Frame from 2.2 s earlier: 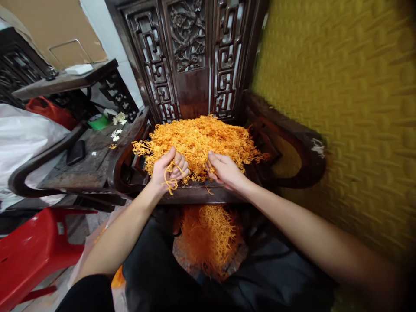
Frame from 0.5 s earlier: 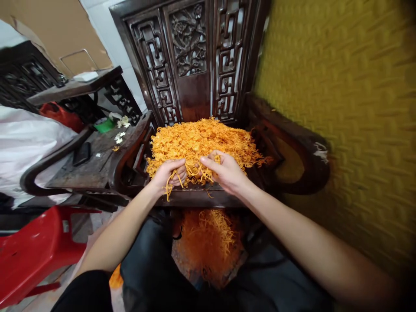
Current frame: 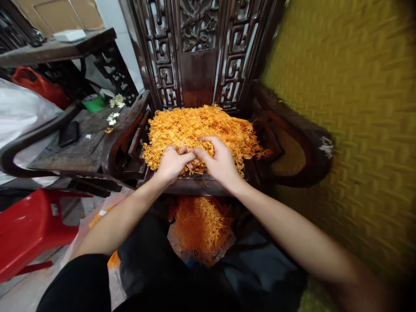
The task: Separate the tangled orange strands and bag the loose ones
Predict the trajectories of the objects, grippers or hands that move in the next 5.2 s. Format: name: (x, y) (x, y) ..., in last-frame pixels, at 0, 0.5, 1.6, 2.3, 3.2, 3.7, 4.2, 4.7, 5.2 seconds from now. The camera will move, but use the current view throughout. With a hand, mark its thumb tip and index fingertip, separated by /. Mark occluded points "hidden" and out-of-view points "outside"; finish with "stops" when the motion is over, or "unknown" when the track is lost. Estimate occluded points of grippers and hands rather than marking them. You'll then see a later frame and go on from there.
bunch of orange strands: (190, 154) (191, 151) (174, 155) (178, 153) (192, 158) (196, 162) (194, 173) (194, 186) (198, 182)
left hand: (201, 154)/(181, 157) (187, 152)/(182, 152) unknown
right hand: (197, 146)/(198, 142) (202, 150)/(204, 152) (241, 120)/(240, 130) (205, 166)/(206, 173) (242, 122)/(229, 142) (214, 148)/(212, 146) (216, 139)/(222, 141) (198, 161)/(200, 140) (200, 151)/(202, 152)

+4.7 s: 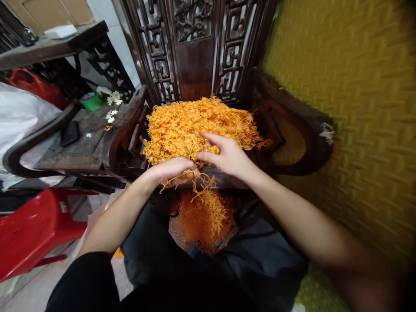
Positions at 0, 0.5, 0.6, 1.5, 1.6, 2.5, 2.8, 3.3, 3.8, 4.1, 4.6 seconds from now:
bunch of orange strands: (194, 179) (197, 174) (193, 172) (179, 193) (186, 187) (197, 166) (205, 159) (203, 153) (207, 160) (208, 155) hidden
left hand: (197, 168)/(198, 178) (204, 155)/(199, 169) (202, 155)/(195, 169) (197, 190)/(186, 196) (196, 186)/(187, 194) (192, 147)/(197, 151) (192, 151)/(201, 147) (204, 147)/(200, 140) (208, 156)/(208, 148) (208, 154)/(206, 151) (213, 184)/(213, 179)
right hand: (196, 153)/(197, 132) (198, 143)/(200, 144) (211, 129)/(214, 132) (225, 119)/(227, 126) (222, 129)/(221, 135) (236, 118)/(235, 120) (215, 141)/(211, 139) (204, 147)/(203, 139) (223, 135)/(218, 129) (224, 132)/(219, 125) (221, 138)/(222, 137)

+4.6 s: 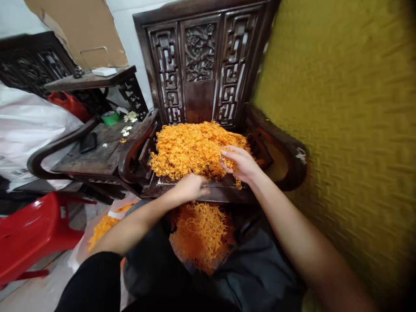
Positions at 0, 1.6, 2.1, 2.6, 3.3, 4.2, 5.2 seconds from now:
bunch of orange strands: hidden hidden (239, 159) (234, 151) (231, 31) (196, 148) (206, 167)

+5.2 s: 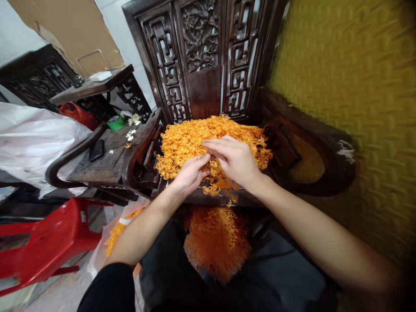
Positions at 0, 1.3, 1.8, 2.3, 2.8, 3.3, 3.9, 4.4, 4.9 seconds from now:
bunch of orange strands: (214, 173) (209, 162) (204, 158) (207, 166) (191, 165) (195, 163) (201, 165) (186, 164) (200, 166)
left hand: (213, 153)/(212, 158) (200, 146)/(195, 151) (210, 150)/(201, 146) (178, 144)/(172, 143) (189, 144)/(182, 141) (190, 159)/(185, 156) (203, 157)/(198, 152) (174, 143)/(169, 138) (184, 149)/(175, 140)
right hand: (214, 149)/(200, 147) (237, 130)/(243, 136) (207, 149)/(208, 146) unknown

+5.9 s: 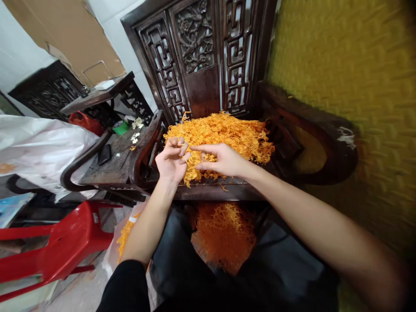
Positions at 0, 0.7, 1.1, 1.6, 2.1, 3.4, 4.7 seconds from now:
bunch of orange strands: (191, 165) (211, 170) (208, 165) (205, 166) (209, 152) (211, 162) (210, 166)
left hand: (182, 151)/(175, 145) (207, 155)/(202, 144) (213, 158)/(205, 152) (206, 155)/(200, 150) (200, 144)/(195, 137) (212, 157)/(207, 158) (196, 151)/(196, 155)
right hand: (195, 167)/(188, 149) (204, 145)/(212, 146) (206, 150)/(204, 149) (213, 136)/(213, 138) (220, 135)/(221, 133) (212, 154)/(210, 152) (245, 123)/(247, 125)

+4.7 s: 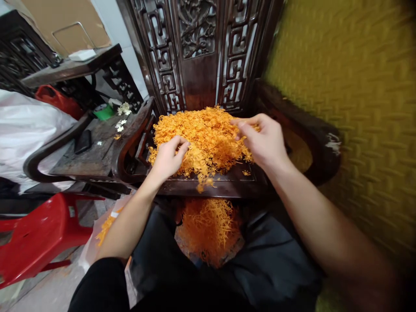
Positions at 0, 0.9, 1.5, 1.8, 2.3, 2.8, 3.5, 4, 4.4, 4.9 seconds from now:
bunch of orange strands: (203, 163) (207, 165) (197, 165) (196, 178) (206, 158) (198, 169) (190, 149) (199, 147) (201, 148) (183, 143)
left hand: (189, 146)/(188, 151) (202, 152)/(202, 151) (195, 142)/(195, 150) (214, 161)/(201, 175) (200, 144)/(198, 146) (195, 132)/(197, 137) (171, 114)/(176, 117) (183, 121)/(185, 126) (192, 123)/(187, 141) (180, 116)/(168, 131)
right hand: (243, 121)/(244, 123) (207, 152)/(207, 153) (207, 141)/(212, 146) (228, 120)/(231, 129) (199, 147)/(198, 147) (193, 147)/(200, 154) (198, 142)/(207, 147) (224, 121)/(235, 136) (222, 133)/(237, 138) (190, 152)/(199, 152)

